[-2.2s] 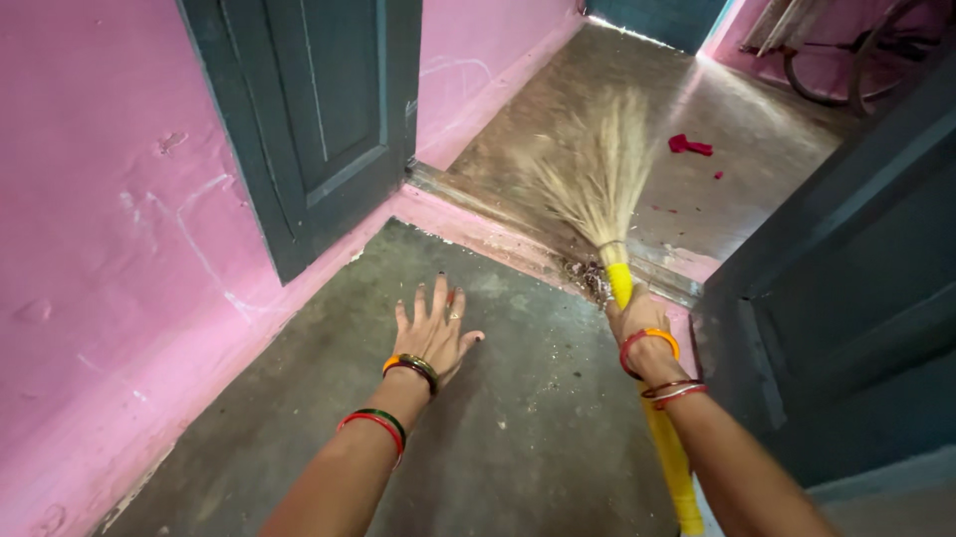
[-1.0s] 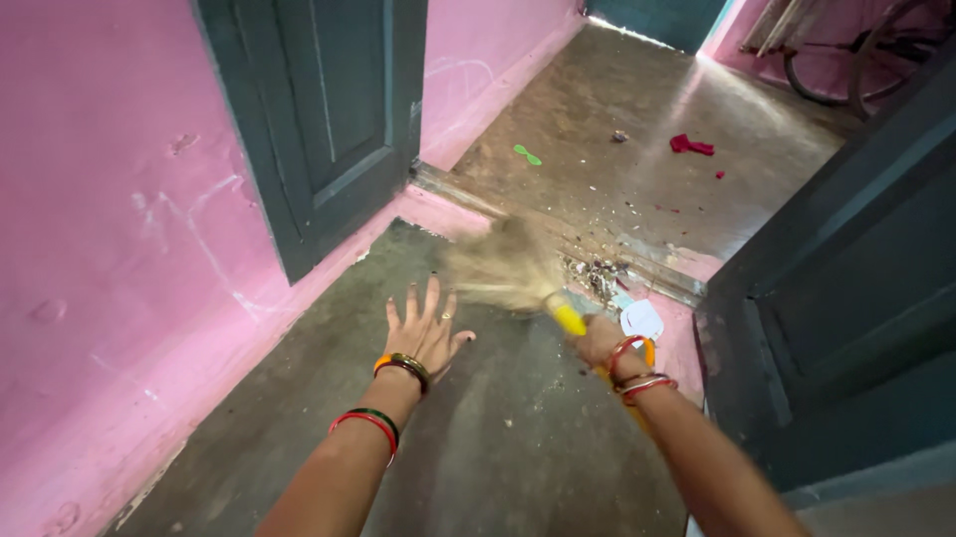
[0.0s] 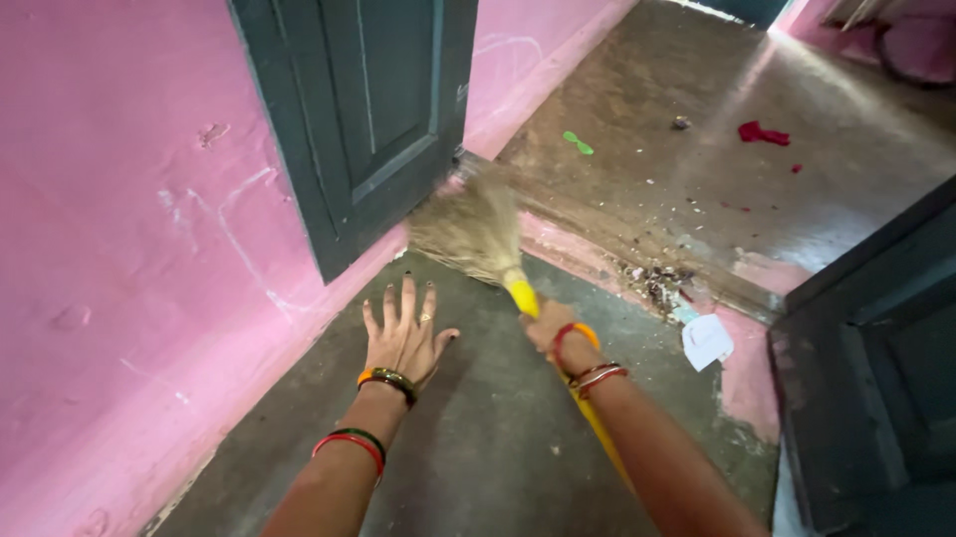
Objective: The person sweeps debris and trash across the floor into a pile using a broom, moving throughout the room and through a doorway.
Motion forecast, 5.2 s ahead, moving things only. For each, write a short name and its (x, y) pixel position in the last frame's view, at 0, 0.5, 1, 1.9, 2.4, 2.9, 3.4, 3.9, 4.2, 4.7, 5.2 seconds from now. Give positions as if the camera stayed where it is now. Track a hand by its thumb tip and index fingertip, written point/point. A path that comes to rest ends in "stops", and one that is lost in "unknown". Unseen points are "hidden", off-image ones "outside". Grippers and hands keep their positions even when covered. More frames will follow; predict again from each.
grass broom with yellow handle: (523, 295) (634, 310) (688, 316) (717, 299) (727, 334) (687, 351) (706, 259) (620, 367) (585, 453) (599, 267) (605, 380)
white paper scrap: (707, 342) (707, 342) (707, 342) (707, 342) (707, 342) (707, 342) (707, 342) (707, 342) (707, 342) (683, 307) (638, 322)
light blue wrapper strip: (683, 313) (683, 313) (683, 313) (683, 313) (683, 313) (683, 313) (683, 313) (683, 313) (683, 313) (678, 283) (627, 178)
left hand: (455, 331)/(428, 283) (500, 315)/(469, 292) (540, 329)/(510, 307) (562, 340)/(531, 319) (563, 340)/(531, 320) (546, 367)/(536, 342) (693, 301)/(691, 370) (596, 325)/(554, 331) (554, 345)/(529, 332) (576, 305)/(559, 274) (561, 292)/(541, 291)
right hand: (524, 314)/(536, 301) (633, 340)/(649, 306) (699, 359)/(707, 330) (723, 332)/(737, 314) (748, 352)/(757, 347) (693, 370)/(708, 363) (683, 278)/(678, 284) (584, 367)/(571, 370) (538, 432)/(526, 430) (559, 279)/(573, 286) (567, 376)/(567, 389)

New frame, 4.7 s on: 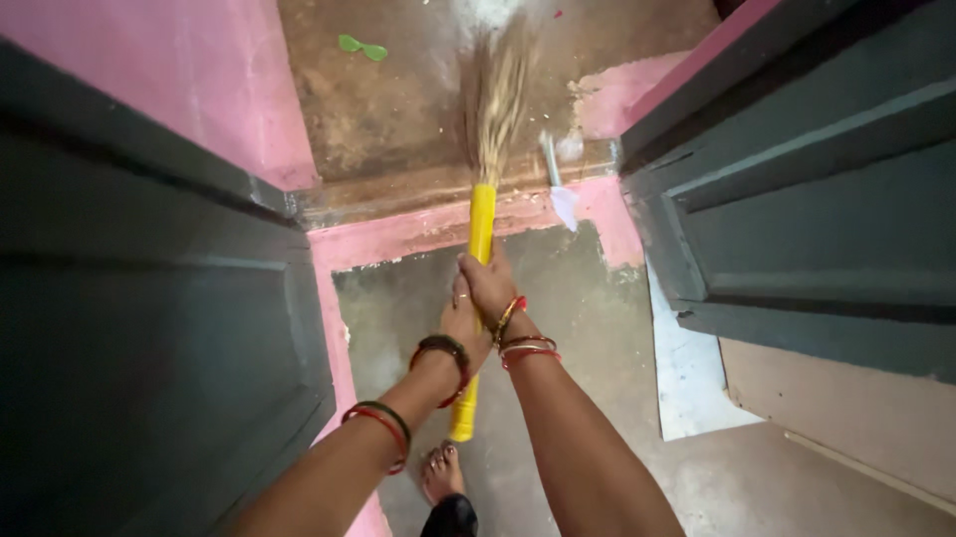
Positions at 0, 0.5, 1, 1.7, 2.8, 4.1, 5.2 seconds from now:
grass broom with yellow handle: (482, 213) (533, 287) (544, 260) (558, 273) (535, 286) (494, 263) (516, 275)
white paper scrap: (565, 207) (532, 218) (280, 44) stops
light blue wrapper strip: (550, 158) (436, 25) stops
left hand: (496, 315)/(462, 267) (472, 279)/(451, 266) (458, 259)/(447, 248) (460, 250)/(449, 248) (450, 240)/(448, 250) (406, 237)/(405, 243) (387, 227)/(386, 242)
right hand: (462, 260)/(473, 242) (508, 309)/(511, 308) (532, 292)/(536, 287) (527, 297)/(532, 298) (506, 301)/(512, 302) (465, 334)/(473, 330) (477, 295)/(478, 300)

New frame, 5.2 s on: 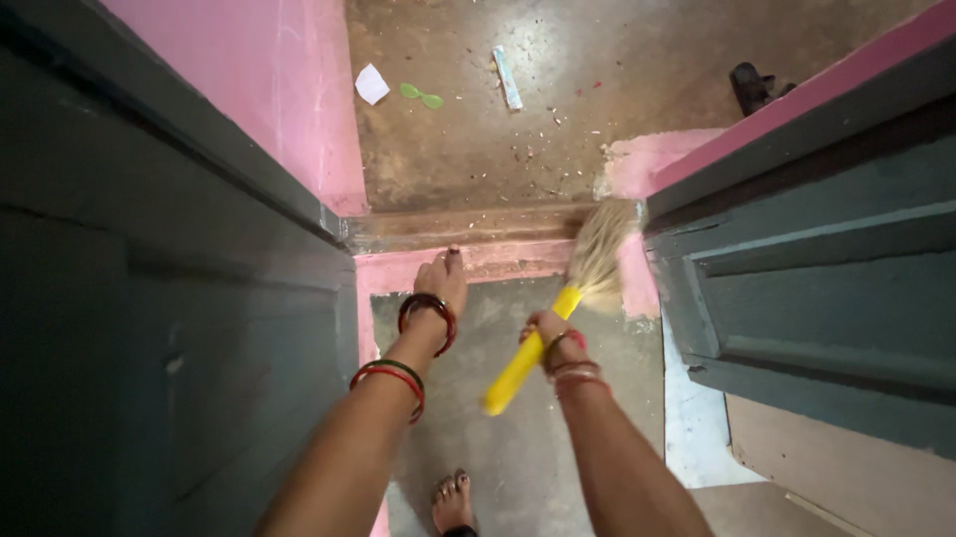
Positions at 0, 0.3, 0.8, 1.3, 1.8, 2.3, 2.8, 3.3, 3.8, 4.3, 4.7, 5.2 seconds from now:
grass broom with yellow handle: (566, 303) (543, 312) (527, 282) (525, 275) (558, 266) (502, 260) (516, 320) (486, 297) (466, 241) (512, 254) (545, 241) (580, 224)
left hand: (454, 248)/(449, 261) (448, 249)/(444, 263) (437, 243)/(433, 252) (447, 252)/(444, 261) (446, 259)/(443, 259) (431, 246)/(423, 255) (433, 243)/(432, 264) (426, 247)/(419, 260) (435, 268)/(415, 259) (432, 251)/(428, 263) (444, 253)/(440, 266) (483, 260)/(456, 257)
right hand: (527, 319)/(528, 324) (525, 379)/(531, 381) (495, 341)/(497, 347) (517, 344)/(525, 340) (555, 321)/(570, 326) (500, 324)/(507, 330) (549, 340)/(561, 347) (500, 323)/(509, 322) (471, 262)/(473, 267) (503, 299)/(509, 299) (547, 283)/(550, 283) (587, 273)/(595, 261)

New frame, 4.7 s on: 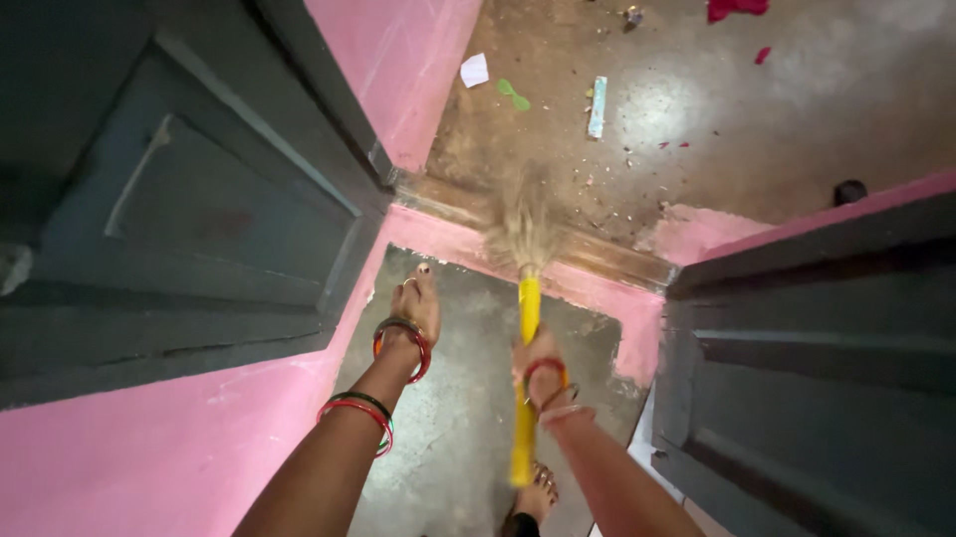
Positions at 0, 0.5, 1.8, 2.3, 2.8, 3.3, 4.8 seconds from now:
grass broom with yellow handle: (529, 297) (570, 295) (607, 338) (536, 377) (520, 418) (564, 383) (408, 321)
left hand: (423, 270)/(420, 279) (458, 291)/(438, 277) (467, 315)/(445, 280) (455, 311)/(442, 272) (431, 282)/(424, 253) (442, 273)/(439, 254) (417, 239)/(414, 229)
right hand: (513, 337)/(518, 338) (557, 343)/(570, 335) (561, 401)/(576, 394) (483, 409)/(478, 418) (472, 416)/(464, 424) (506, 429)/(518, 430) (392, 386)/(401, 395)

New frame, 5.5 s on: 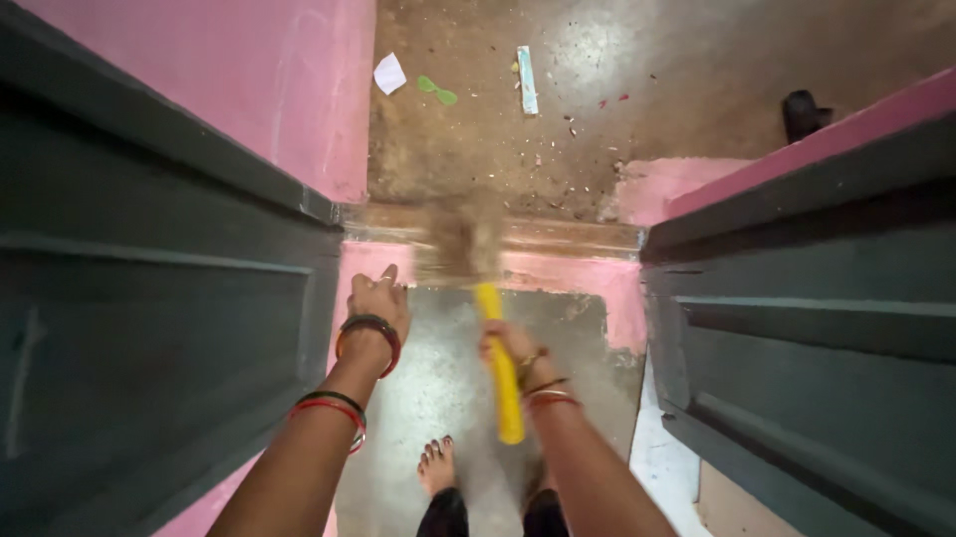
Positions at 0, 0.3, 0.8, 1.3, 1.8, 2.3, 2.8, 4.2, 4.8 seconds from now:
grass broom with yellow handle: (488, 301) (534, 327) (605, 307) (626, 192) (624, 214) (560, 220) (658, 132) (424, 155) (395, 217)
clear plastic scrap: hidden hidden hidden hidden (502, 147) (478, 113) (418, 56) outside outside
left hand: (402, 287)/(395, 273) (430, 307)/(430, 271) (408, 322)/(418, 281) (421, 294)/(435, 252) (457, 205)/(457, 187) (456, 189)/(450, 176) (436, 178)/(425, 165) (392, 172)/(375, 162) (364, 168)/(342, 151)
right hand: (485, 325)/(488, 333) (535, 390)/(538, 394) (573, 370)/(579, 372) (600, 259)/(617, 260) (597, 250)/(594, 262) (536, 233)/(534, 243) (669, 185)/(673, 195) (463, 199)/(468, 197) (409, 219)/(407, 231)

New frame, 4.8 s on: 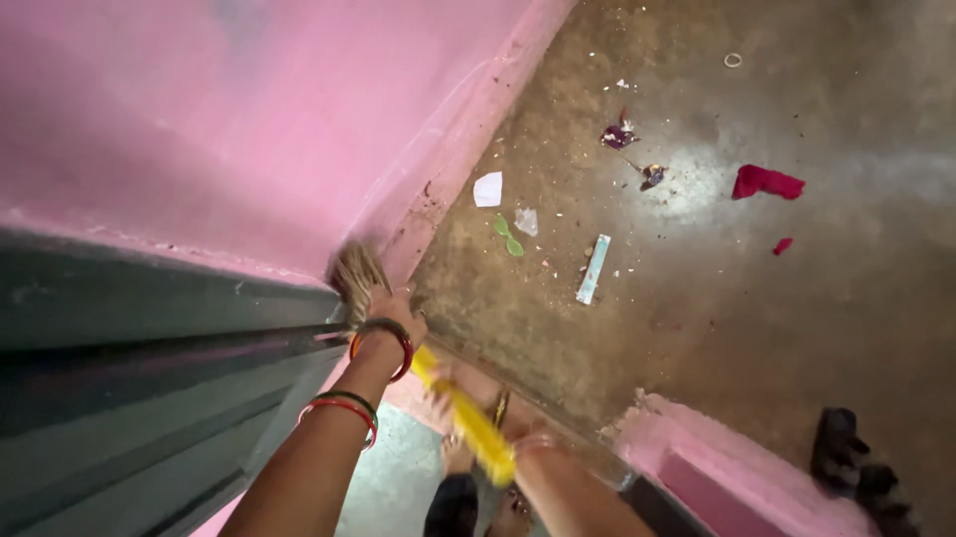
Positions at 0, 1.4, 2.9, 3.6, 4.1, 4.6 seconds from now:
grass broom with yellow handle: (423, 362) (474, 291) (558, 306) (598, 354) (577, 321) (543, 296)
left hand: (418, 314)/(407, 285) (447, 289)/(439, 264) (476, 282)/(471, 254) (502, 296)/(498, 269) (535, 278)/(512, 269) (510, 288)/(504, 261)
right hand: (434, 372)/(426, 382) (476, 315)/(475, 320) (577, 376)/(575, 389) (629, 416)/(628, 433) (575, 415)/(579, 426) (535, 364)/(540, 365)

